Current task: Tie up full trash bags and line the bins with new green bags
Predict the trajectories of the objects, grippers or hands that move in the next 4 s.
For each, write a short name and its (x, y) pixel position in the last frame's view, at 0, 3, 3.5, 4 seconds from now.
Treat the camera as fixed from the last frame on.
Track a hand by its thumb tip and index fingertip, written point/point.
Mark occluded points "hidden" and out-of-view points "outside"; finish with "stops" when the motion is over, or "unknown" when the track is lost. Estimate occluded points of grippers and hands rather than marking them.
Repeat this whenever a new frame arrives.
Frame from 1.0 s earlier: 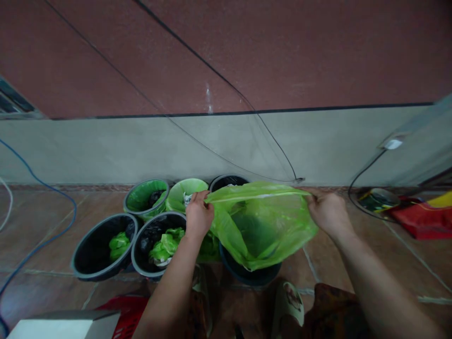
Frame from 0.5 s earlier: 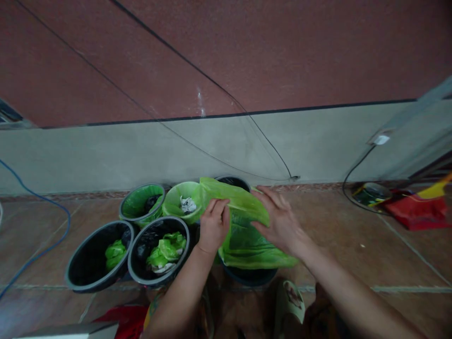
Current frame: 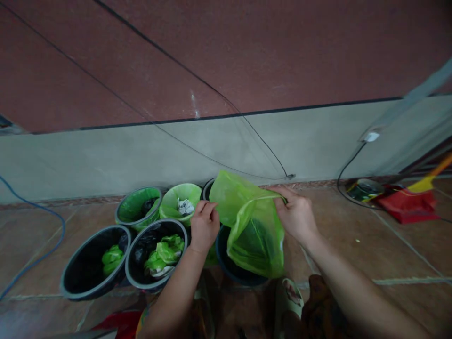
green plastic trash bag: (251, 226) (240, 257) (244, 251) (246, 251)
left hand: (215, 210)/(221, 206) (222, 229)/(221, 235) unknown

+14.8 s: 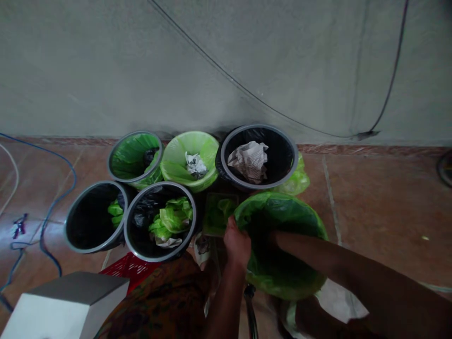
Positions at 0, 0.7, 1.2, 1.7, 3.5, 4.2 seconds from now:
grey bin rim ring: (259, 156) (259, 156) (259, 156) (256, 154) (280, 244) (284, 248)
left hand: (240, 231)/(236, 217) (239, 223)/(229, 216) (226, 200)/(218, 196) (230, 172)/(224, 171) (235, 233)/(233, 227) (236, 237)/(231, 230)

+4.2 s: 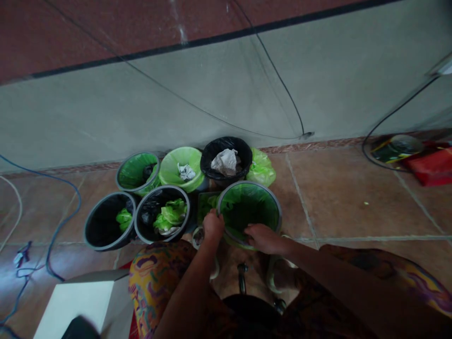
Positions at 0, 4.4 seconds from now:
left hand: (219, 216)/(216, 213) (226, 212)/(213, 203)
right hand: (247, 242)/(245, 240) (259, 227)/(260, 229)

